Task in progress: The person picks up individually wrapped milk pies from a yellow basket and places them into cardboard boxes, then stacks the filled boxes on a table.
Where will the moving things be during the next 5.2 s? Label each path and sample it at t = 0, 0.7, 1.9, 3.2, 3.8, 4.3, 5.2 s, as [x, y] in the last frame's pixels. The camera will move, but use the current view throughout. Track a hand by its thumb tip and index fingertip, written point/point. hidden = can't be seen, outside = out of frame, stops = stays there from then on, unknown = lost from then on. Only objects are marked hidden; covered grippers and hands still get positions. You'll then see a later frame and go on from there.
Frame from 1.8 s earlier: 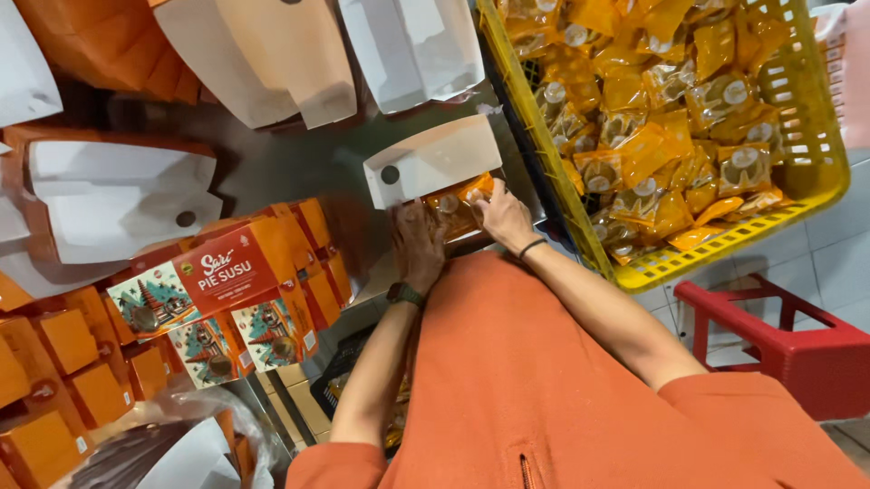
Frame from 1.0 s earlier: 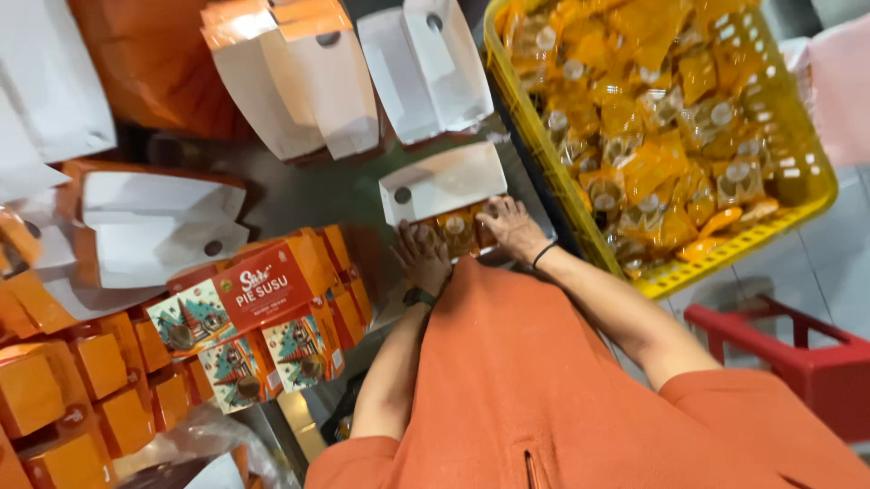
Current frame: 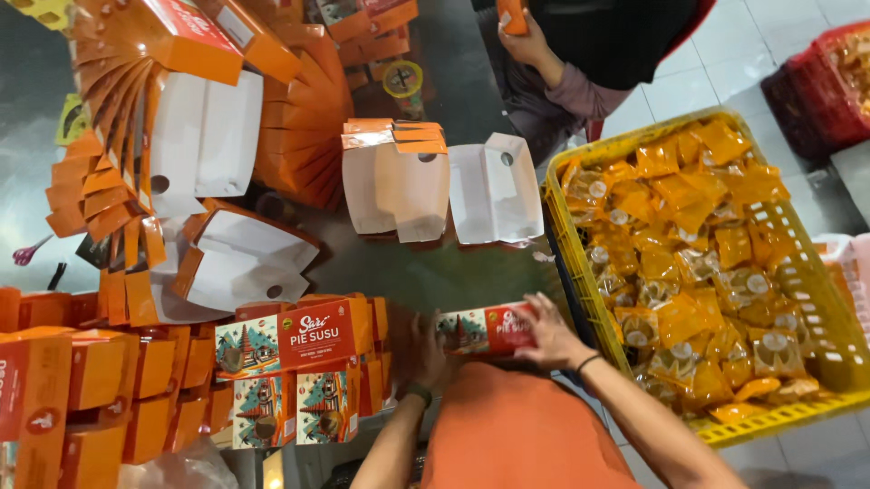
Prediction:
Pie Susu cardboard box: [487, 330] [500, 327] [306, 416] [287, 424] stops
Pie Susu cardboard box: [495, 192] [495, 192] [495, 192] [507, 297] stops
bunch of wrapped milk pies: hidden hidden hidden hidden hidden [730, 204] [698, 243]
left hand: [446, 335]/[437, 308] [472, 334]/[451, 314] [290, 412]/[253, 408] [397, 359]/[406, 357] [635, 253]/[637, 231] [697, 216]/[702, 186] [667, 272]/[656, 246]
right hand: [517, 345]/[515, 304] [522, 367]/[507, 307] [319, 360]/[304, 321] [547, 352]/[539, 345] [714, 212]/[727, 218] [711, 211]/[722, 218] [718, 253]/[714, 243]

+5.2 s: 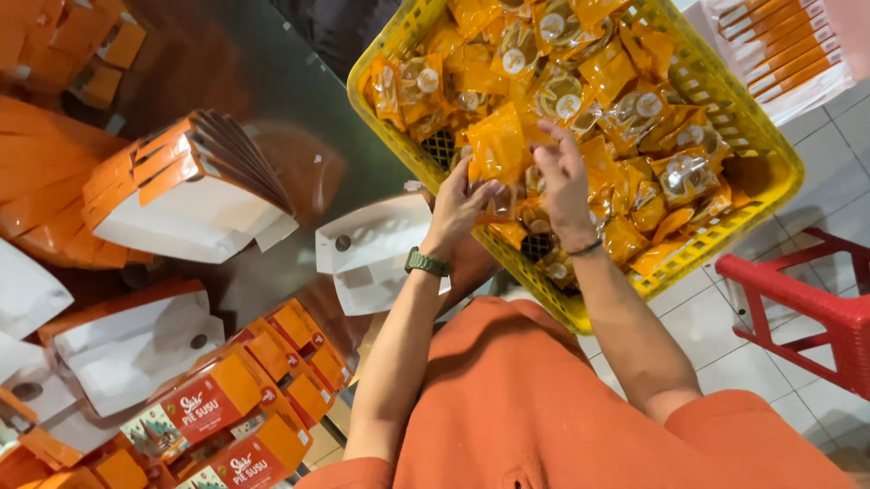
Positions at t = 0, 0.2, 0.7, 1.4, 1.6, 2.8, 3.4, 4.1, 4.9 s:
bunch of wrapped milk pies: [500, 152] [513, 167] [482, 233] [370, 307] [385, 290] [373, 294] stops
bunch of wrapped milk pies: hidden hidden hidden hidden hidden hidden [515, 193] [477, 224] [418, 269]
left hand: [500, 183]/[486, 150] [512, 198]/[503, 164] [415, 226]/[439, 217] [352, 292]/[338, 284] [349, 297]/[345, 293] [491, 172]/[487, 154] [507, 167]/[505, 157] [441, 216]/[456, 199] [392, 297]/[367, 282]
right hand: [531, 149]/[535, 126] [493, 175]/[531, 139] [540, 216]/[510, 186] [367, 297]/[391, 280] [389, 277]/[414, 267] [560, 127]/[575, 112] [521, 185]/[519, 169] [565, 135]/[584, 135] [415, 269]/[426, 256]

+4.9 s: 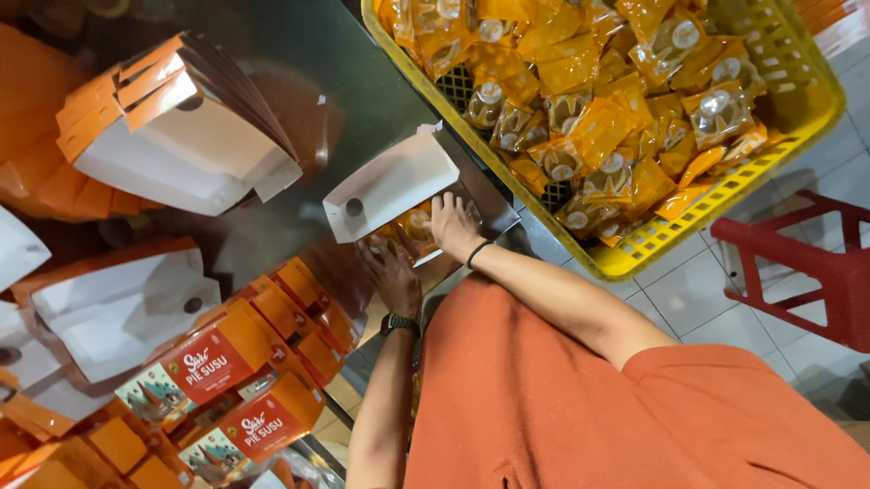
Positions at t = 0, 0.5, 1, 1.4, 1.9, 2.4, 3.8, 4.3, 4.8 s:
bunch of wrapped milk pies: hidden hidden [611, 124] [635, 78] [565, 111] [548, 136] [487, 194] [445, 214] [440, 224]
left hand: [402, 248]/[375, 233] [461, 214]/[454, 206] [557, 155]/[548, 142] [554, 109]/[534, 92] [523, 109]/[521, 102] [522, 129]/[524, 114] [467, 194]/[464, 182] [422, 247]/[405, 220] [417, 253]/[396, 230]
right hand: [425, 220]/[436, 206] [572, 129]/[578, 100] [617, 119]/[633, 105] [698, 66]/[720, 59] [621, 131]/[623, 121] [545, 173]/[558, 102] [511, 178]/[498, 149] [441, 213]/[453, 187] [447, 220]/[457, 199]

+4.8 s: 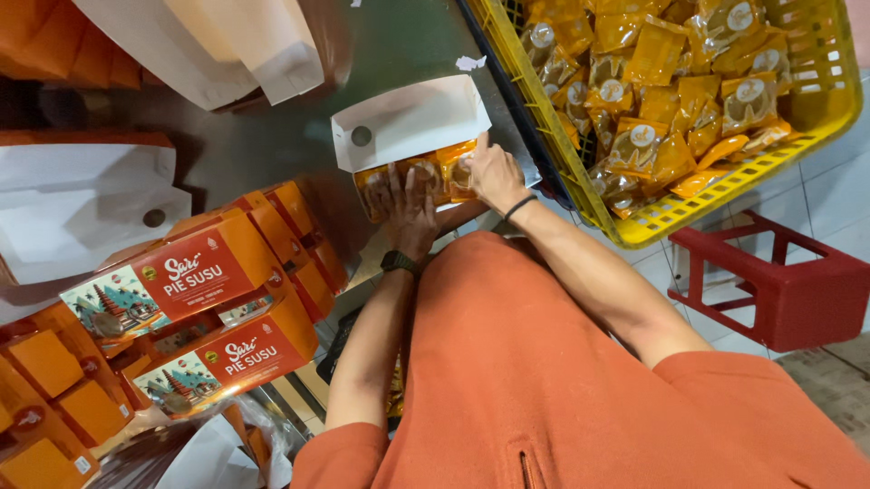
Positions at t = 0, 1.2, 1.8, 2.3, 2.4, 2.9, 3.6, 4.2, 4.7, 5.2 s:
Pie Susu cardboard box: [417, 149] [435, 170] [433, 174] [424, 179] [374, 220] [122, 366] [120, 364] [157, 330] stops
Pie Susu cardboard box: [211, 43] [211, 43] [211, 43] [211, 43] [211, 43] [211, 43] [256, 28] [455, 162] [442, 161] [442, 161]
left hand: [430, 197]/[414, 167] [364, 172]/[364, 164] [398, 178]/[383, 163] [431, 231]/[389, 180] [377, 291]/[320, 249] [195, 377]/[115, 401] [169, 400]/[114, 429] [429, 165]/[418, 144] [717, 84]/[694, 114] [611, 66]/[648, 19]
right hand: [468, 167]/[483, 147] [479, 124]/[477, 123] [471, 178]/[445, 150] [492, 178]/[425, 131] [425, 200]/[333, 182] [301, 360]/[255, 368] outside [437, 125]/[437, 123] [690, 83]/[685, 86] [689, 86]/[709, 44]

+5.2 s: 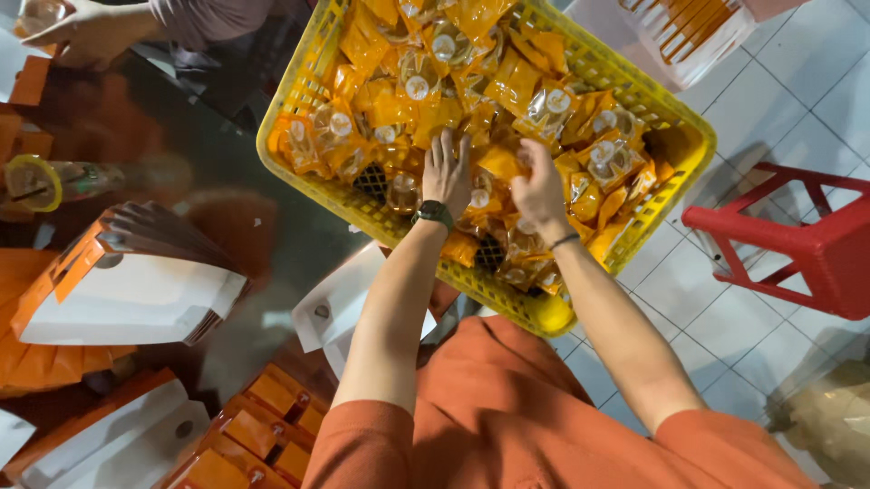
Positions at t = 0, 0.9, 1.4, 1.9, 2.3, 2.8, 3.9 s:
Pie Susu cardboard box: [353, 310] [353, 310] [353, 310] [353, 310] [353, 310] [380, 276] [341, 310]
bunch of wrapped milk pies: hidden [438, 235] [383, 288] [376, 302] [340, 359] [351, 340] [338, 350]
left hand: [460, 179]/[465, 138] [437, 232]/[435, 214] [363, 276]/[380, 260] [353, 296]/[377, 278] [331, 352]/[329, 331] [357, 345]/[357, 340] [449, 238]/[442, 220]
right hand: [519, 183]/[520, 142] [440, 228]/[435, 204] [483, 205]/[468, 166] [406, 271]/[411, 250] [350, 356]/[360, 313] [364, 330]/[376, 312] [510, 243]/[528, 227]

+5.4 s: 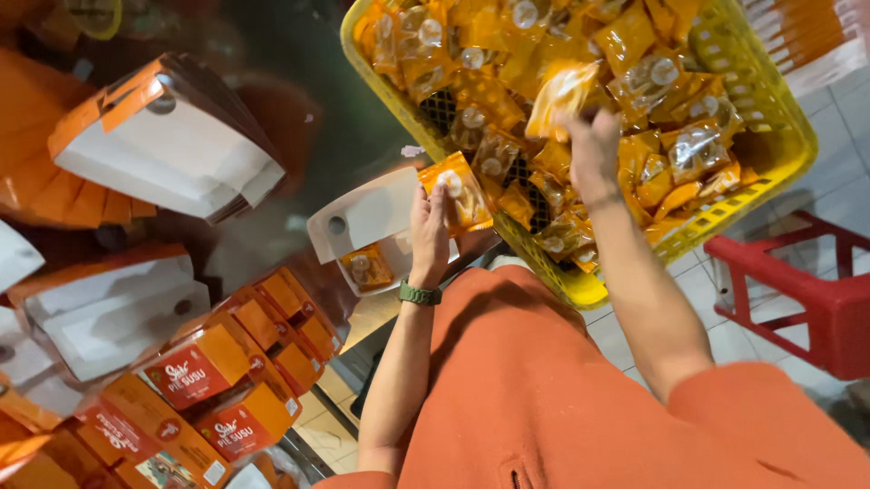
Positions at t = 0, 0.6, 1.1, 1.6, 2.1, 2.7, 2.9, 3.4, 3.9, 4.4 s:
bunch of wrapped milk pies: [457, 194] [406, 250] [400, 247] [392, 252] [392, 252] [392, 252] [392, 252] [392, 252] [387, 254] [402, 251]
bunch of wrapped milk pies: hidden hidden hidden hidden [521, 125] [498, 162] [465, 188] [422, 221] [421, 236] [431, 235]
left hand: [437, 186]/[444, 187] [365, 262]/[337, 246] [380, 265]/[354, 247] [469, 161]/[460, 137] [495, 142]/[477, 134] [440, 166]/[449, 154] [437, 182]/[438, 170] [404, 228]/[398, 215] [397, 260]/[372, 235] [375, 260]/[354, 253]
right hand: [555, 114]/[576, 118] [400, 256]/[417, 236] [398, 248]/[426, 247] [494, 166]/[490, 160] [528, 129]/[549, 108] [512, 164]/[522, 167] [477, 198]/[488, 202] [425, 227]/[449, 200] [422, 240]/[441, 224] [430, 235]/[432, 224]

